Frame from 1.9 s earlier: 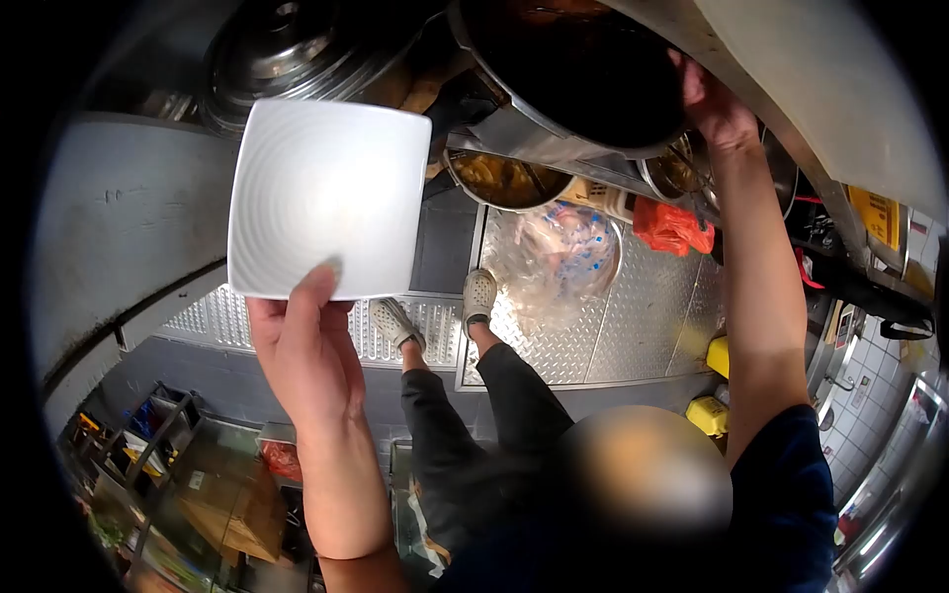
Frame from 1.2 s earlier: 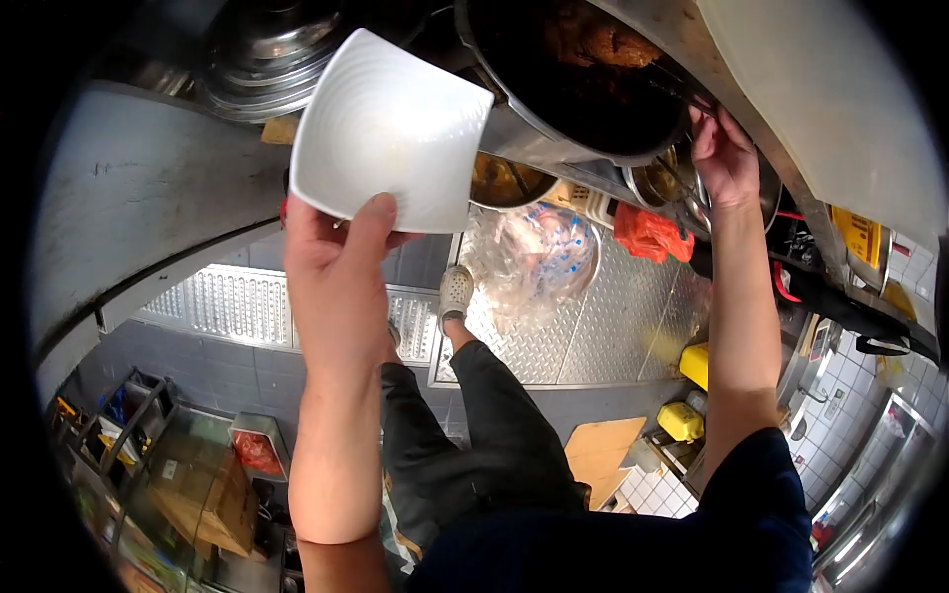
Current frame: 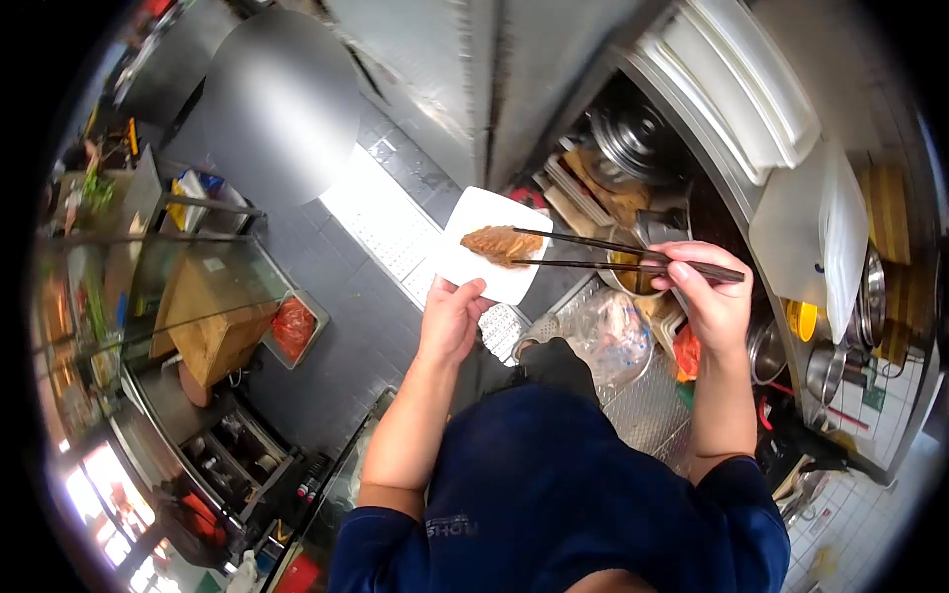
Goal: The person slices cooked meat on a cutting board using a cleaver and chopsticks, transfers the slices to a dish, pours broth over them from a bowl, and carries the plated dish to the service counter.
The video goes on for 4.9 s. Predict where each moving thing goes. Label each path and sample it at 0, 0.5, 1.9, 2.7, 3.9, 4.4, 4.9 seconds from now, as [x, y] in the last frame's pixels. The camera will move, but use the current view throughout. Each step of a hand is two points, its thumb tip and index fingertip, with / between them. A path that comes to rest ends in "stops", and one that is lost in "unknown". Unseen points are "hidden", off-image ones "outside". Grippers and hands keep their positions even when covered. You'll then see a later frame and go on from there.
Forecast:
white square dish: [494, 246] [259, 263] [173, 48] outside outside stops
pair of long dark chopsticks: [623, 258] [286, 228] [178, 19] outside outside outside outside
chunk of brown cooked meat: [501, 245] [272, 252] [181, 47] outside outside stops
left hand: [480, 280]/[471, 249] [269, 288]/[263, 265] [171, 62]/[175, 57] outside outside stops
right hand: [672, 268]/[668, 250] [310, 219]/[297, 204] [182, 14]/[181, 14] outside outside outside outside

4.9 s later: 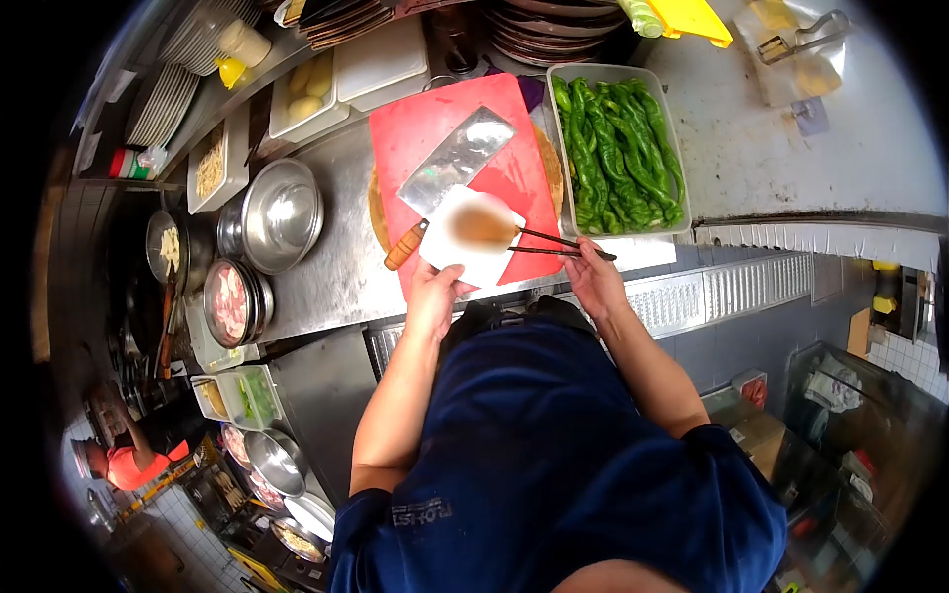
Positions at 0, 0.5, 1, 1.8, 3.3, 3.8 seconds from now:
white square dish: [472, 236] [414, 199] [399, 139] stops
pair of long dark chopsticks: [558, 246] [573, 242] [563, 236] [564, 228] [518, 220] [520, 215]
chunk of brown cooked meat: [483, 227] [509, 213] [502, 211] [489, 202] [471, 190] [476, 195]
cleaver with wooden handle: [449, 170] [449, 170] [449, 170] [438, 203] [449, 192] [457, 188]
left hand: [460, 264]/[454, 236] [405, 230]/[396, 204] [390, 161]/[392, 154] [418, 276]/[415, 248] [394, 281]/[417, 223] [414, 263]/[432, 210]
right hand: [584, 246]/[577, 240] [607, 249]/[601, 244] [600, 242]/[595, 235] [596, 232]/[593, 224] [538, 231]/[538, 221] [542, 227]/[541, 216]

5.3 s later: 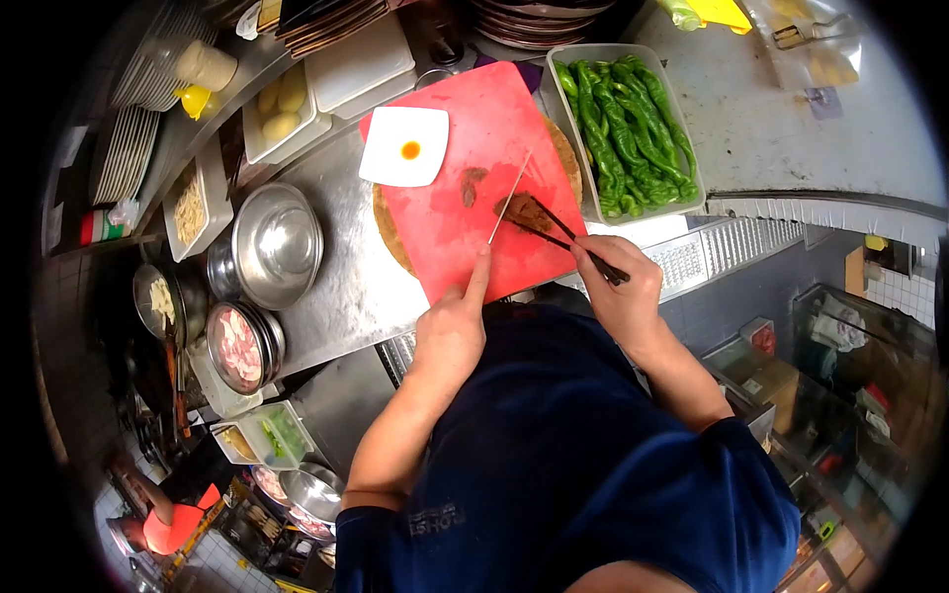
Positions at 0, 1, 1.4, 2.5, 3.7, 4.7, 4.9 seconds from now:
pair of long dark chopsticks: [566, 240] [576, 222] [571, 225] [586, 239] [581, 235] [587, 237] [597, 236]
cleaver with wooden handle: [506, 208] [497, 204] [501, 199] [543, 217] [522, 182] [527, 204] [521, 201]
left hand: [465, 312]/[480, 248] [457, 308]/[466, 244] [456, 298]/[472, 233] [479, 328]/[507, 262] [477, 269]/[496, 215] [501, 299]/[507, 240] [492, 294]/[501, 233]
right hand: [580, 250]/[583, 241] [595, 235]/[596, 221] [588, 234]/[589, 224] [596, 249]/[598, 239] [598, 248]/[599, 236] [605, 246]/[607, 239] [613, 245]/[613, 236]

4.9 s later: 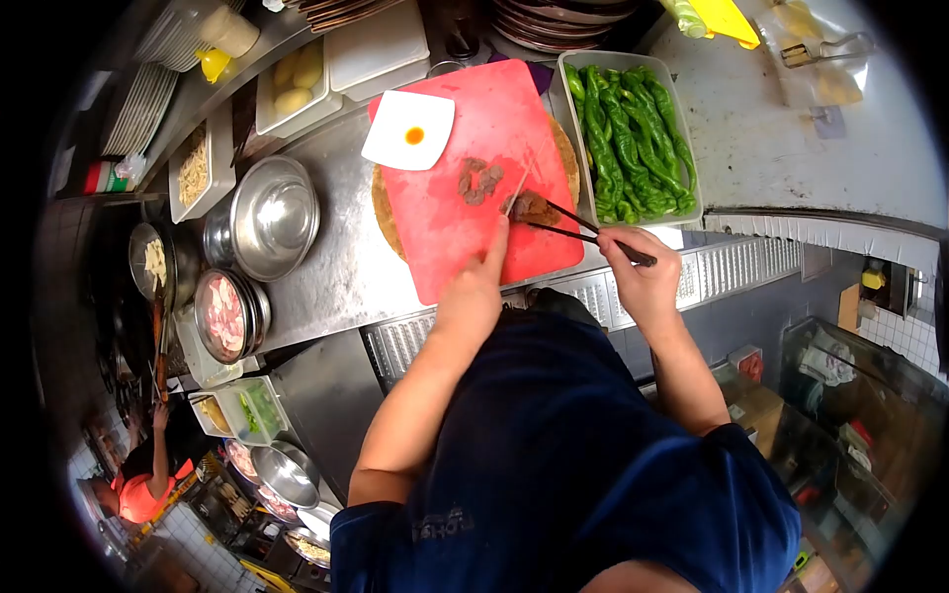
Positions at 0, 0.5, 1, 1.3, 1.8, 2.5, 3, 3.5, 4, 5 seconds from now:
pair of long dark chopsticks: [587, 231] [590, 230] [582, 232] [579, 231] [575, 223] [592, 214] [565, 189] [551, 167] [554, 175] [576, 151]
cleaver with wooden handle: [516, 193] [535, 204] [535, 216] [537, 210] [529, 201] [503, 176] [419, 274] [463, 244] [470, 254] [437, 247]
pile of meat slices: [479, 181] [479, 181] [479, 181] [479, 181] [479, 181] [479, 181] [479, 181] [477, 190] [480, 193] [416, 129]
left hand: [479, 283]/[494, 222] [484, 316]/[502, 256] [506, 311]/[520, 251] [511, 303]/[521, 242] [495, 299]/[506, 232] [476, 277]/[482, 220] [437, 331]/[397, 299] [476, 300]/[440, 271] [482, 314]/[452, 279] [436, 321]/[406, 281]
right hand: [603, 242]/[604, 232] [603, 235]/[606, 227] [587, 238]/[591, 229] [586, 233]/[587, 225] [584, 226]/[588, 220] [606, 222]/[606, 208] [585, 189]/[578, 173] [574, 151]/[567, 146] [573, 159]/[566, 157] [595, 141]/[585, 132]

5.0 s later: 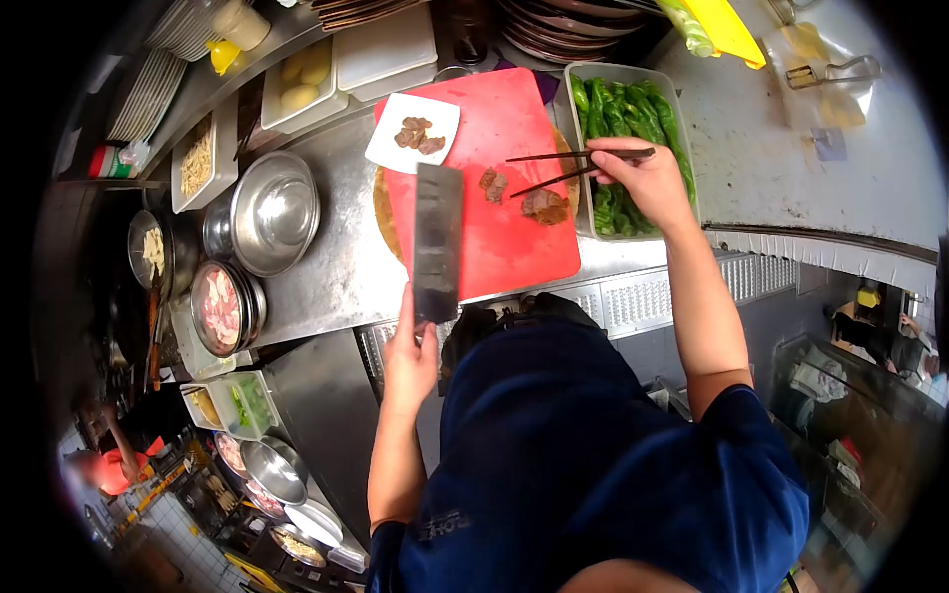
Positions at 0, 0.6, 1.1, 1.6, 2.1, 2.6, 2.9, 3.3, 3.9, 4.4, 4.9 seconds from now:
pair of long dark chopsticks: [578, 163] [558, 164] [509, 107] [622, 208] [542, 220] [593, 249] [591, 216] [589, 202] [569, 213] [524, 207] [556, 201]
chunk of brown cooked meat: [544, 206] [544, 206] [544, 206] [544, 206] [499, 175] [509, 189] [511, 187] [503, 185] [497, 184] [467, 185] [477, 191]
cleaver with wooden handle: [436, 252] [472, 253] [413, 228] [437, 224] [449, 224] [459, 226] [462, 259] [444, 253] [450, 240] [428, 239] [450, 223]
left hand: [431, 325]/[404, 283] [471, 314]/[445, 275] [421, 299]/[382, 259] [431, 303]/[409, 257] [440, 291]/[426, 249] [441, 298]/[434, 254] [432, 332]/[432, 284] [422, 329]/[418, 283] [427, 318]/[421, 269] [416, 317]/[404, 269] [433, 301]/[426, 254]
right hand: [597, 154]/[588, 145] [578, 155]/[571, 152] [527, 100]/[522, 94] [644, 203]/[639, 189] [564, 252]/[557, 242] [610, 256]/[608, 243] [613, 220]/[608, 210] [610, 210]/[607, 199] [590, 219]/[588, 210] [542, 216]/[539, 201] [586, 200]/[581, 192]

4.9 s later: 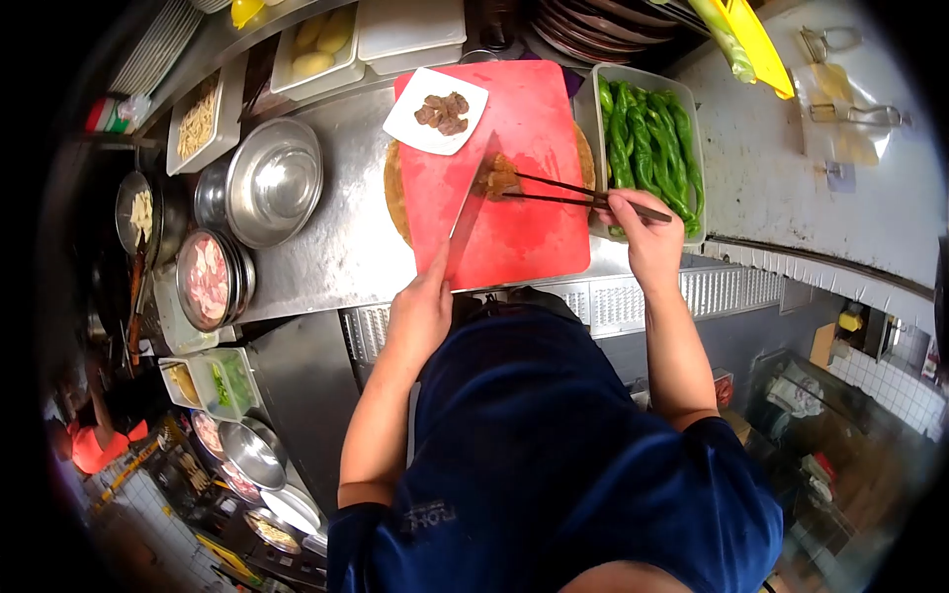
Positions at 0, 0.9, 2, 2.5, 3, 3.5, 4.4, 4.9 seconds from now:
pair of long dark chopsticks: [584, 197] [590, 199] [594, 195] [597, 200] [627, 205] [634, 220] [575, 191] [657, 182]
chunk of brown cooked meat: [501, 178] [509, 192] [520, 187] [525, 192] [553, 182] [569, 193] stops
cleaver with wooden handle: [472, 208] [480, 247] [498, 229] [509, 197] [484, 267] [471, 255] [465, 248] [420, 199]
left hand: [446, 287]/[444, 237] [485, 323]/[452, 278] [517, 299]/[478, 255] [524, 293]/[500, 232] [480, 347]/[461, 299] [469, 323]/[439, 278] [455, 321]/[426, 271] [420, 287]/[395, 236]
right hand: [614, 200]/[610, 191] [613, 204]/[611, 194] [617, 197]/[613, 191] [617, 202]/[613, 193] [664, 208]/[656, 201] [667, 223]/[662, 213] [597, 194]/[594, 186] [686, 189]/[682, 172]

